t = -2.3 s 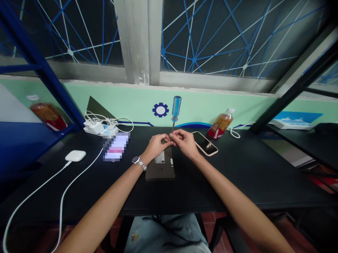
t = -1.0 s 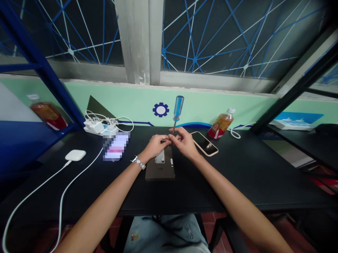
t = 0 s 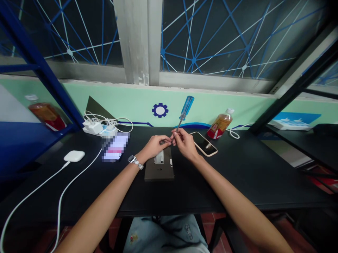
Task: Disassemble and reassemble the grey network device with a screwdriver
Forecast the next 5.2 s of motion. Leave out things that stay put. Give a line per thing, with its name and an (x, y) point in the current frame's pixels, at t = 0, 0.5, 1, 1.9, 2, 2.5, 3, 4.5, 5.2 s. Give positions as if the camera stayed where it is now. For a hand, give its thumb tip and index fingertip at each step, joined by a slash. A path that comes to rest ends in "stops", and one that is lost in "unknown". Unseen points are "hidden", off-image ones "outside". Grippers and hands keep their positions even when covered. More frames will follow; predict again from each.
blue-handled screwdriver: (182, 118) (177, 119) (175, 119) (174, 119) (174, 119) (181, 119) (198, 121) (187, 134) (185, 149)
left hand: (171, 144)/(173, 144) (171, 144)/(172, 145) (172, 144)/(172, 144) (172, 143)/(172, 142) (171, 143)/(173, 141) (172, 143)/(173, 144) (170, 143)/(172, 141) (147, 142)/(145, 142) (156, 143)/(152, 152)
right hand: (175, 134)/(172, 133) (173, 136)/(168, 133) (171, 136)/(172, 135) (172, 136)/(170, 135) (172, 136)/(169, 134) (172, 135)/(171, 135) (184, 129)/(180, 131) (183, 134)/(185, 143) (185, 152)/(189, 155)

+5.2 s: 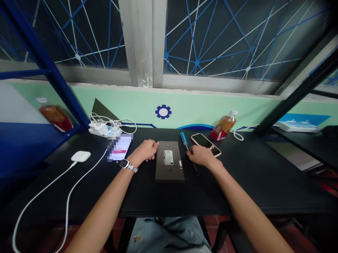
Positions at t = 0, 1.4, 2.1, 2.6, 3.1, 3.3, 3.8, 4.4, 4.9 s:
grey network device base with circuit board: (169, 160) (169, 147) (171, 146) (158, 137) (170, 153) (171, 154) (167, 157) stops
grey metal device cover: hidden (169, 146) (173, 146) (187, 136) (198, 129) (200, 131) (169, 127) (164, 132) (165, 131)
right hand: (188, 153)/(193, 157) (181, 152)/(180, 147) (181, 141)/(183, 150) (195, 132)/(191, 140) (205, 128)/(204, 131) (200, 131)/(202, 132) (178, 135)/(177, 134) (168, 137)/(167, 135) (179, 141)/(187, 141)

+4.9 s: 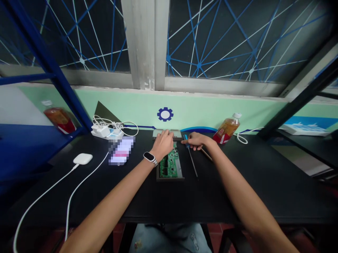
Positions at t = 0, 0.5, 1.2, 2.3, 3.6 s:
blue-handled screwdriver: (190, 153) (185, 142) (181, 120) (176, 122) (178, 119)
right hand: (181, 144)/(188, 144) (181, 131)/(184, 131) (178, 116)/(180, 109) (176, 117)/(176, 111) (172, 122)/(173, 123)

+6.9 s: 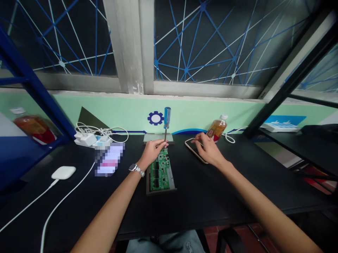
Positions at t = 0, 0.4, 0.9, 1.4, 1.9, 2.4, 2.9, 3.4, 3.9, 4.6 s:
right hand: (196, 142)/(194, 141) (212, 157)/(211, 154) (211, 159)/(210, 155) (206, 151)/(205, 147) (162, 129)/(167, 128) (161, 130)/(165, 128) (164, 138)/(166, 135) (163, 139)/(162, 138) stops

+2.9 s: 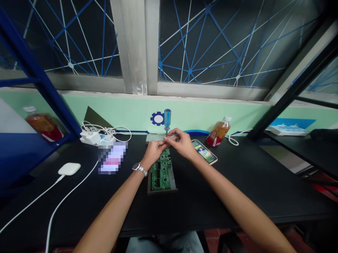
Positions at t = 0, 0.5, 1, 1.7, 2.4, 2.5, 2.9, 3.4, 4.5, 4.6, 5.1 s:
right hand: (166, 139)/(169, 136) (165, 139)/(165, 138) (166, 139)/(165, 136) (167, 139)/(165, 139) (167, 140)/(166, 139) (166, 140)/(164, 138) (166, 139)/(167, 140) (165, 139)/(164, 138) (164, 139)/(166, 139) (165, 139)/(166, 140) (165, 139)/(162, 138)

